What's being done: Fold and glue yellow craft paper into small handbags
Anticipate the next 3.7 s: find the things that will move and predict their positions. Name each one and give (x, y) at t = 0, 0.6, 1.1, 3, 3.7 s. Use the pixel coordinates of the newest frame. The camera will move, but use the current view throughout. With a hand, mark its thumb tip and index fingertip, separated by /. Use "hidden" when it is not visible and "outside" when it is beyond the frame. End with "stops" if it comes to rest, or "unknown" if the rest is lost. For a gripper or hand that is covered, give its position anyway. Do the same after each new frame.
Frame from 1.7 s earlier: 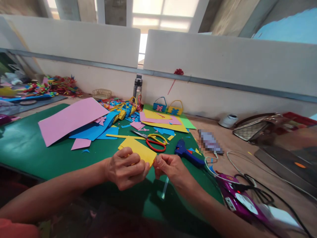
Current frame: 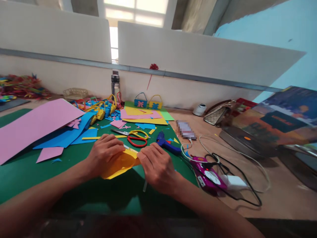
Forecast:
folded yellow craft paper: (120, 164) (121, 159) (117, 172) (116, 178) (118, 175)
left hand: (124, 149)/(124, 152) (119, 145)/(119, 150) (128, 158)/(131, 162) (125, 164)/(128, 166) (126, 161)/(128, 163)
right hand: (143, 157)/(138, 158) (143, 154)/(138, 154) (135, 156)/(132, 162) (140, 164)/(135, 163) (140, 155)/(137, 162)

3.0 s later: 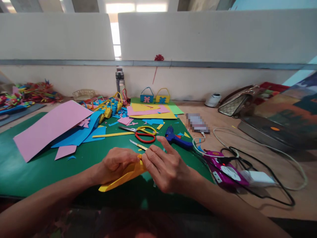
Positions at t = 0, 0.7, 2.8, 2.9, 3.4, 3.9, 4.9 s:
folded yellow craft paper: (126, 175) (127, 172) (118, 152) (119, 152) (121, 154) stops
blue hot glue gun: (175, 138) (175, 138) (163, 146) (163, 147) (158, 149) stops
left hand: (133, 160)/(137, 163) (134, 158)/(137, 159) (129, 145)/(129, 135) (130, 145)/(130, 136) (131, 146)/(130, 134) (128, 139)/(130, 134) (132, 146)/(131, 134)
right hand: (148, 161)/(144, 160) (148, 152)/(146, 159) (159, 150)/(155, 140) (159, 153)/(154, 141) (158, 156)/(152, 144) (160, 156)/(153, 144) (161, 158)/(153, 143)

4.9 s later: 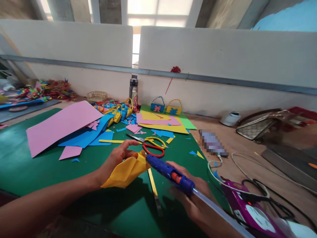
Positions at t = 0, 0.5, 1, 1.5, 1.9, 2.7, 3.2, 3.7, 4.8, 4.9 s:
folded yellow craft paper: (126, 171) (126, 171) (125, 171) (126, 172) (125, 173) (125, 182) (128, 191) (126, 193) (125, 196) (125, 196)
blue hot glue gun: (169, 173) (170, 174) (170, 175) (171, 175) (183, 160) (181, 158) (189, 164) stops
left hand: (140, 161)/(139, 146) (140, 161)/(139, 147) (138, 155)/(138, 145) (139, 158)/(139, 146) (138, 157)/(138, 146) (136, 164)/(137, 163) (138, 172)/(141, 174) (137, 182)/(144, 176) (137, 177)/(138, 186) (137, 177)/(138, 185)
right hand: (172, 183)/(165, 163) (172, 183)/(164, 164) (173, 183)/(165, 164) (173, 182)/(166, 163) (185, 167)/(181, 149) (191, 163)/(185, 153) (151, 168)/(148, 174) (152, 172)/(144, 175) (150, 173)/(145, 179) (151, 174)/(145, 180)

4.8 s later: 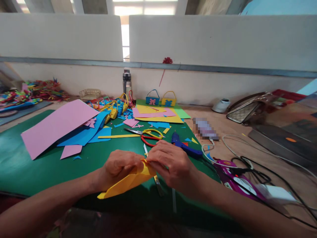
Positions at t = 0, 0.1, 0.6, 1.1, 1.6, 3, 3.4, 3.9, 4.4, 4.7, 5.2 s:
folded yellow craft paper: (130, 180) (130, 181) (129, 182) (130, 184) (130, 184) (130, 185) (129, 182) (125, 174) (131, 188) (138, 187) (152, 154)
left hand: (139, 164)/(140, 171) (139, 164)/(140, 171) (139, 165)/(141, 171) (143, 174)/(143, 174) (142, 173)/(144, 174) (141, 177)/(143, 176) (141, 171)/(143, 173) (139, 163)/(139, 161) (141, 170)/(144, 175) (150, 176)/(151, 177) (154, 149)/(150, 148)
right hand: (150, 159)/(146, 165) (151, 159)/(146, 165) (154, 162)/(146, 167) (154, 163)/(146, 168) (155, 164)/(147, 170) (150, 164)/(148, 170) (149, 162)/(148, 171) (149, 150)/(147, 162) (151, 165)/(152, 173) (157, 168)/(158, 175) (167, 153)/(166, 161)

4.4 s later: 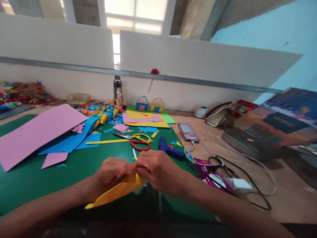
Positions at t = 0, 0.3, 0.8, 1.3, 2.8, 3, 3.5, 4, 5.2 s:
folded yellow craft paper: (119, 190) (125, 188) (139, 156) (140, 159) (128, 175) (125, 181) stops
left hand: (129, 171)/(131, 176) (137, 176)/(138, 178) (140, 151)/(137, 151) (143, 159)/(140, 166) (141, 162)/(140, 168) (142, 164)/(136, 172) (143, 165)/(136, 172) (140, 165)/(136, 172) (139, 163)/(139, 169)
right hand: (138, 166)/(139, 174) (144, 168)/(145, 175) (152, 154)/(151, 162) (149, 157)/(148, 163) (146, 162)/(145, 168) (147, 165)/(145, 171) (149, 167)/(147, 173) (149, 167)/(147, 173) (148, 165)/(146, 170)

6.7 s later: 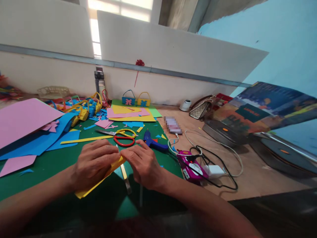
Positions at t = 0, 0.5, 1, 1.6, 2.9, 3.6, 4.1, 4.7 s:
folded yellow craft paper: (103, 175) (103, 173) (102, 172) (102, 171) (101, 173) (104, 172) (107, 166) (105, 169)
left hand: (113, 159)/(121, 160) (114, 158)/(121, 159) (116, 158)/(122, 156) (116, 157)/(122, 157) (114, 154)/(120, 158) (115, 156)/(119, 158) (115, 153)/(123, 153) (114, 152)/(120, 156)

